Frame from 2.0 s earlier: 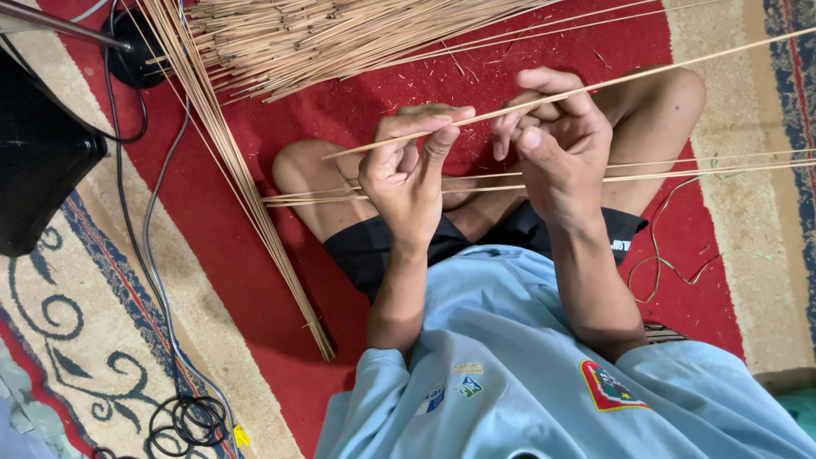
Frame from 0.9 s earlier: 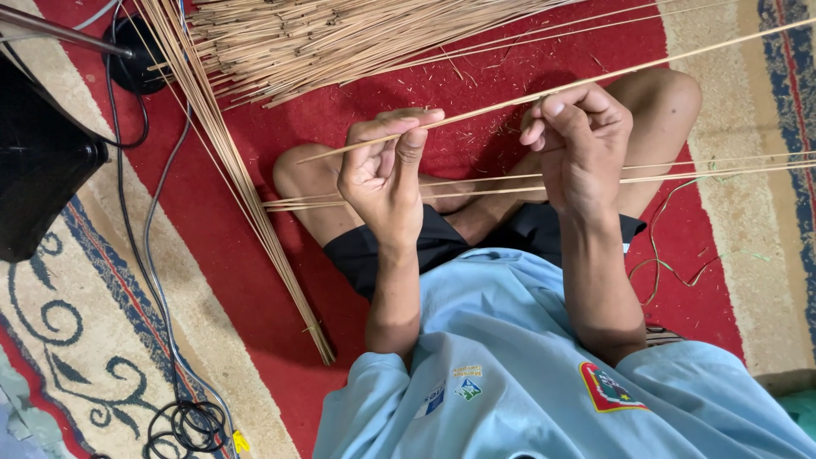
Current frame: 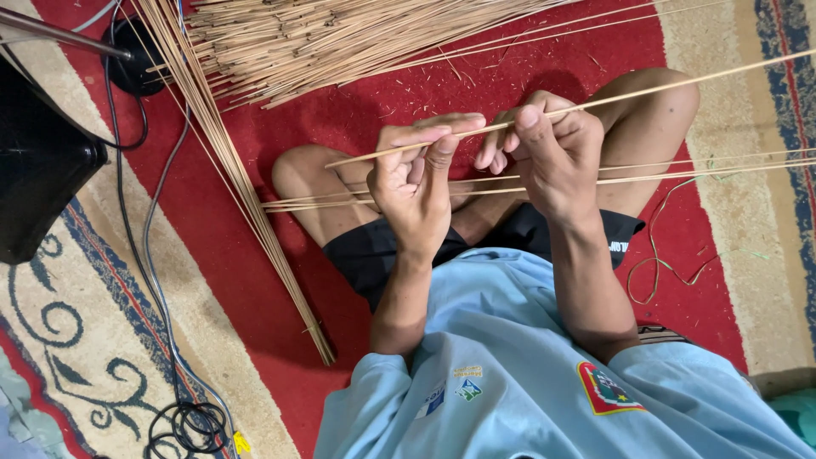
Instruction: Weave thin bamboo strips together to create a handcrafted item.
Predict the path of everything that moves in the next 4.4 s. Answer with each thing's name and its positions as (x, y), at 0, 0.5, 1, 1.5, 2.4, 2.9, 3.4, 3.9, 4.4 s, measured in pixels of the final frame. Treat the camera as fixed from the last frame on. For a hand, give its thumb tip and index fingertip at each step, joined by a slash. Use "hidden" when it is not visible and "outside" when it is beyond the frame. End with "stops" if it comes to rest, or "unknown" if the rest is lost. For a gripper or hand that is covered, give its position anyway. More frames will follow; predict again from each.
long thin bamboo strip: (570, 110) (560, 115) (561, 101) (567, 94) (568, 97) (563, 97) (566, 91) (571, 106) (568, 110)
left hand: (455, 133)/(448, 135) (436, 137)/(433, 138) (443, 138)/(443, 138) (445, 145)/(441, 143) (452, 134)/(448, 136) (442, 133)/(438, 131) (451, 140)/(444, 135) (449, 143)/(443, 141) (441, 136)/(438, 134)
right hand: (524, 106)/(508, 147) (529, 132)/(511, 118) (518, 118)/(515, 112) (523, 113)/(518, 124) (499, 130)/(493, 130) (513, 117)/(507, 102) (515, 114)/(507, 123) (502, 129)/(507, 140) (511, 118)/(510, 121)

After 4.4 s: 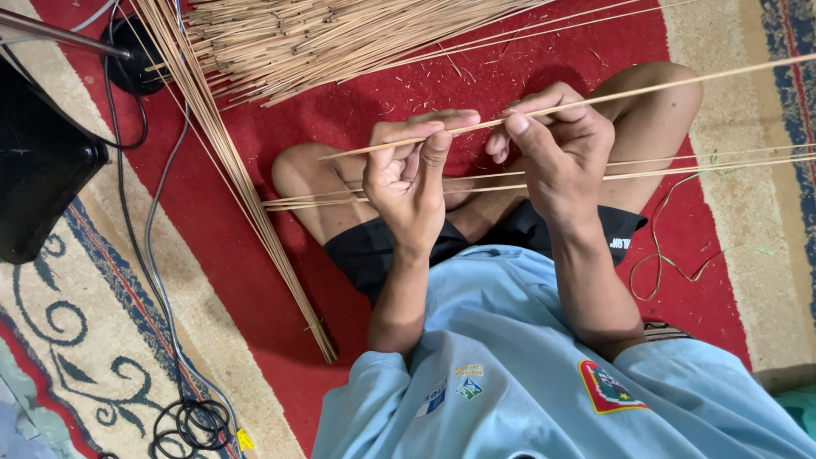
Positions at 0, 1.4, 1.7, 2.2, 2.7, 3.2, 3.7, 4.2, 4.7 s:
long thin bamboo strip: (569, 106) (561, 103) (569, 93) (567, 83) (559, 115) (564, 119) (555, 107) (562, 108) (554, 98)
left hand: (441, 133)/(437, 132) (434, 128)/(430, 127) (452, 128)/(446, 130) (453, 128)/(449, 126) (477, 127)/(441, 133) (488, 137)/(453, 136) (467, 132)/(432, 135) (480, 147)/(447, 143) (468, 136)/(436, 145)
right hand: (511, 115)/(510, 118) (509, 117)/(505, 78) (500, 113)/(493, 119) (470, 136)/(470, 150) (541, 116)/(526, 113) (573, 102)/(524, 127) (513, 129)/(506, 117) (518, 125)/(518, 138) (557, 120)/(551, 129)

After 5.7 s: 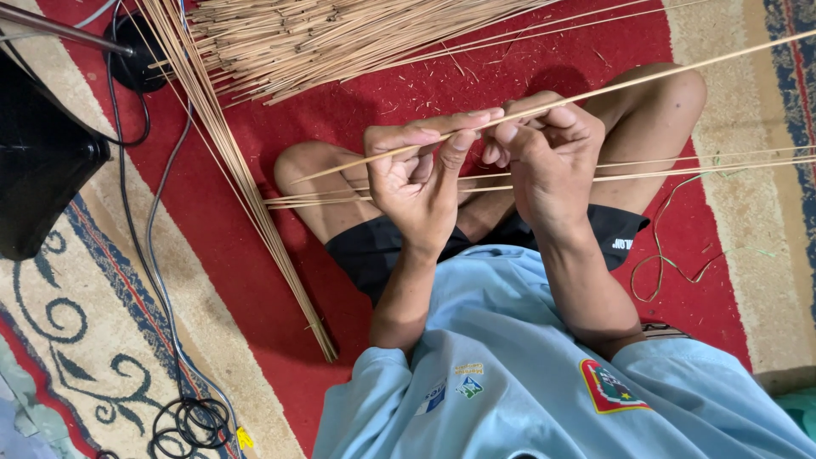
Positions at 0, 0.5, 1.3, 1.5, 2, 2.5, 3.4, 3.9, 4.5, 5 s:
long thin bamboo strip: (553, 105) (546, 107) (547, 100) (555, 103) (563, 102) (550, 101) (552, 93) (537, 88) (541, 115) (534, 120)
left hand: (465, 137)/(427, 140) (447, 130)/(418, 131) (466, 141)/(434, 143) (468, 142)/(436, 144) (492, 127)/(461, 132) (452, 124)/(419, 128) (459, 126)/(426, 131) (418, 121)/(388, 126) (485, 140)/(449, 137) (470, 129)/(422, 132)
right hand: (498, 123)/(501, 122) (527, 122)/(525, 100) (518, 116)/(510, 118) (524, 115)/(521, 121) (533, 119)/(526, 130) (544, 109)/(536, 119) (525, 109)/(520, 123) (478, 129)/(546, 13) (545, 91)/(544, 123) (474, 146)/(474, 146)

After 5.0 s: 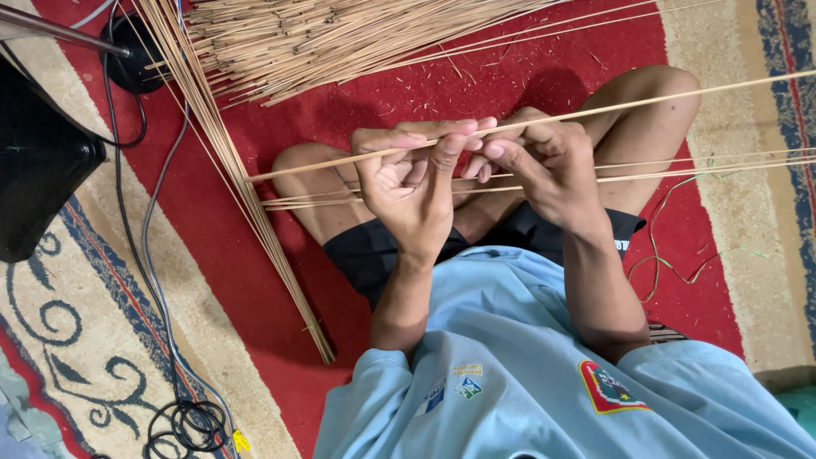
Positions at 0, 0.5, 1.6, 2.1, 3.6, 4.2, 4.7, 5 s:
long thin bamboo strip: (533, 122) (531, 121) (535, 106) (533, 113) (532, 124) (533, 121) (531, 123) (529, 129)
left hand: (470, 131)/(423, 134) (475, 129)/(430, 135) (459, 131)/(423, 138) (456, 135)/(417, 142) (465, 141)/(423, 149) (472, 143)/(441, 135) (458, 137)/(466, 132) (470, 134)/(465, 133)
right hand: (474, 148)/(473, 148) (516, 127)/(510, 121) (537, 119)/(530, 123) (507, 115)/(503, 116) (500, 127)/(514, 113) (538, 112)/(527, 127) (534, 116)/(520, 131) (524, 122)/(509, 129)

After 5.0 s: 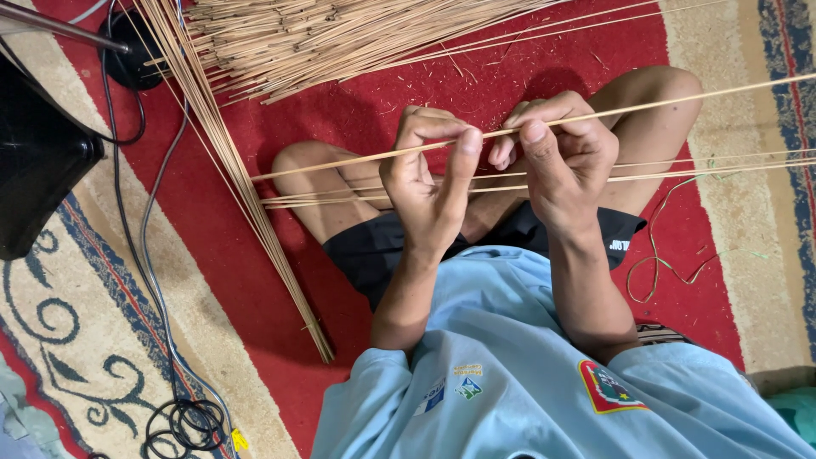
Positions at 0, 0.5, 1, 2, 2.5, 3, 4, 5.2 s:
long thin bamboo strip: (533, 126) (527, 118) (534, 121) (535, 126) (530, 117) (531, 110) (541, 110) (532, 124)
left hand: (474, 131)/(468, 130) (455, 121)/(455, 128) (478, 130)/(473, 132) (475, 131)/(471, 132) (468, 133)/(462, 132) (483, 136)/(477, 132) (488, 135)/(482, 131) (476, 125)/(474, 129)
right hand: (527, 120)/(512, 127) (551, 112)/(492, 115) (510, 126)/(514, 122) (507, 132)/(515, 127) (507, 137)/(500, 119) (507, 121)/(509, 130) (513, 129)/(520, 140) (501, 127)/(502, 120)

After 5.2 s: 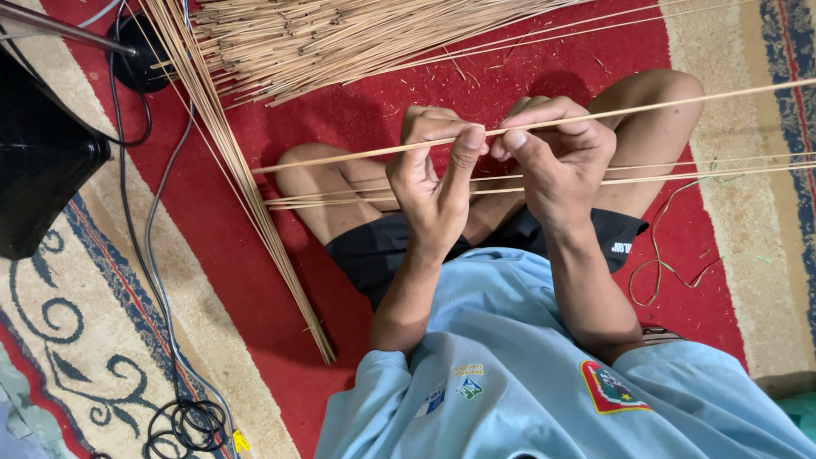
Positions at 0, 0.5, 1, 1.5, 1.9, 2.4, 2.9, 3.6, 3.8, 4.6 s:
long thin bamboo strip: (534, 126) (552, 137) (531, 125) (528, 132) (527, 142) (530, 128) (549, 132) (531, 128) stops
left hand: (478, 127)/(477, 131) (521, 148)/(516, 146) (468, 136)/(468, 137) (511, 141)/(472, 126) (488, 137)/(456, 151) (469, 138)/(446, 132) (511, 152)/(513, 145) (455, 134)/(462, 136) (512, 141)/(468, 139) (522, 136)/(447, 138)
right hand: (504, 129)/(505, 122) (552, 106)/(543, 142) (477, 155)/(486, 141) (532, 127)/(520, 130) (516, 135)/(506, 140) (565, 114)/(548, 123) (552, 106)/(535, 134) (546, 118)/(537, 116) (540, 120)/(535, 119) (564, 111)/(544, 122)

